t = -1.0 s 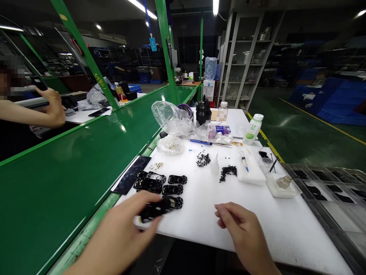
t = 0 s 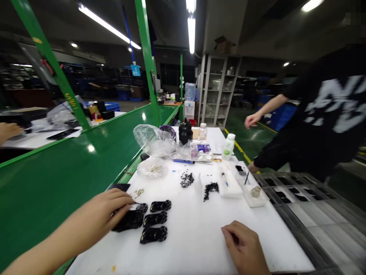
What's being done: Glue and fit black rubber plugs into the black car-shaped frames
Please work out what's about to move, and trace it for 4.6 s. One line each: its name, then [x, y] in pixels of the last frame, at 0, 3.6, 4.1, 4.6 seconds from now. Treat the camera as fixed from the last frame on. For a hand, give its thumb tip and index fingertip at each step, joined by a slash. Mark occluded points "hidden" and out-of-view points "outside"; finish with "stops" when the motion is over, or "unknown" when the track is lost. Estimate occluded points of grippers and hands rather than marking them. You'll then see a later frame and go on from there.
black car-shaped frame: [154, 235] hidden [196, 238] [195, 237]

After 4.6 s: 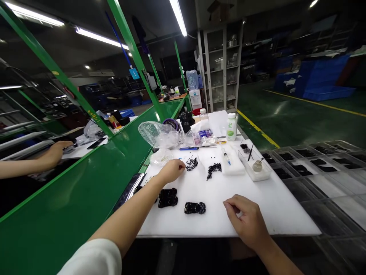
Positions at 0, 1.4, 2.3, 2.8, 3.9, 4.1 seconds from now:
white glue squeeze bottle: [202, 170] [202, 170] [202, 171] [224, 176] [215, 192] [216, 192]
tiny black rubber plug: hidden [185, 206] [191, 189] [193, 187] stops
left hand: [183, 168]/[186, 170] [185, 206]/[185, 206] [187, 194]/[192, 189] [192, 218]/[193, 201] stops
right hand: [228, 205]/[226, 211] [210, 213]/[201, 196] [200, 169]/[199, 165] [224, 178]/[221, 178] [205, 192]/[205, 192] [205, 191]/[206, 193]

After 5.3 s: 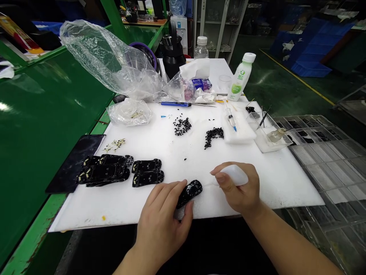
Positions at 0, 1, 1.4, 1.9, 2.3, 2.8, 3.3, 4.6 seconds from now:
black car-shaped frame: [188, 193] [188, 194] [188, 195] [188, 195] [185, 183] [191, 187] [201, 168] [198, 173]
white glue squeeze bottle: [233, 176] [255, 165] [233, 152] [231, 147] stops
tiny black rubber plug: [185, 159] [185, 159] [187, 158] [180, 167] [140, 169] [150, 184] [155, 187] [178, 174]
left hand: [188, 201]/[189, 183] [185, 199]/[186, 179] [184, 158]/[186, 161] [181, 165]/[180, 167] [139, 172]/[142, 170] [152, 187]/[154, 179] [158, 194]/[156, 184] [181, 175]/[177, 169]
right hand: [215, 174]/[213, 180] [253, 156]/[235, 157] [231, 145]/[231, 136] [219, 191]/[213, 184] [186, 207]/[183, 206] [200, 197]/[195, 184] [209, 182]/[209, 161] [208, 186]/[208, 165]

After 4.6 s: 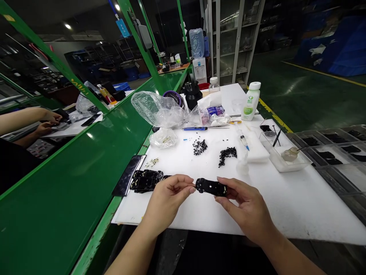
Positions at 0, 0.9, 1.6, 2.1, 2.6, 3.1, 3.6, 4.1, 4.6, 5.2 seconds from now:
black car-shaped frame: [211, 187] [208, 195] [230, 185] [230, 183] [232, 186] [234, 189] [234, 188] [233, 190] [246, 196] [257, 205]
thin metal applicator rod: [300, 149] [300, 149] [298, 144] [257, 211] [237, 209] [245, 210] [243, 207] [345, 142] [307, 145] [307, 145]
left hand: [197, 187]/[194, 182] [199, 196]/[199, 188] [223, 195]/[217, 188] [220, 194]/[217, 189] [222, 196]/[219, 190] [225, 196]/[221, 190] [227, 197]/[222, 190] [228, 196]/[223, 191] [236, 201]/[229, 194] [246, 208]/[237, 199]
right hand: [218, 198]/[217, 180] [217, 206]/[212, 190] [303, 144]/[299, 144] [284, 218]/[288, 213] [252, 221]/[242, 213] [261, 222]/[255, 216] [248, 215]/[240, 208] outside/[361, 144] [287, 199]/[279, 164] [275, 223]/[274, 198]

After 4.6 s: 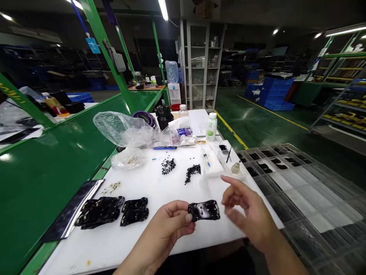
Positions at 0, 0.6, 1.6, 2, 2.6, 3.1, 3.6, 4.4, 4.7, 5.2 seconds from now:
black car-shaped frame: [204, 211] [211, 216] [206, 218] [201, 215] [203, 217] [194, 215] [194, 218] stops
left hand: [193, 216]/[190, 211] [200, 220]/[195, 215] [195, 216]/[192, 213] [190, 213]/[188, 209] [190, 217]/[188, 211] [153, 180]/[156, 185] [161, 171]/[162, 173] [156, 175]/[159, 175] stops
right hand: [227, 205]/[223, 179] [220, 228]/[216, 206] [216, 230]/[214, 208] [208, 227]/[208, 206] [211, 230]/[212, 209] [200, 227]/[199, 211] [201, 229]/[197, 212] stops

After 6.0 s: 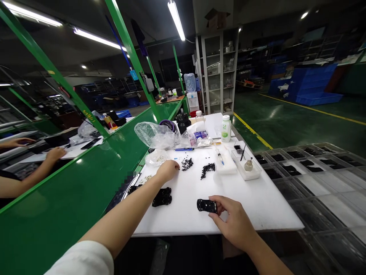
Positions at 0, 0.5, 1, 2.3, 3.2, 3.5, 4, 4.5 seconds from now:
black car-shaped frame: [207, 205] [207, 205] [210, 199] [211, 201] [205, 198] stops
thin metal applicator rod: [252, 158] [252, 158] [252, 158] [252, 158] [249, 157] [252, 153] [194, 190] [193, 189]
left hand: [180, 167]/[178, 167] [200, 178]/[201, 180] [190, 190]/[189, 194] [201, 198]/[198, 201] [197, 193]/[194, 190] [196, 194]/[192, 193] stops
right hand: [213, 215]/[208, 201] [214, 214]/[209, 200] [215, 205]/[213, 190] [216, 209]/[213, 193] [248, 159]/[250, 158] [255, 152]/[257, 155] [198, 190]/[195, 189] [196, 192]/[192, 191]

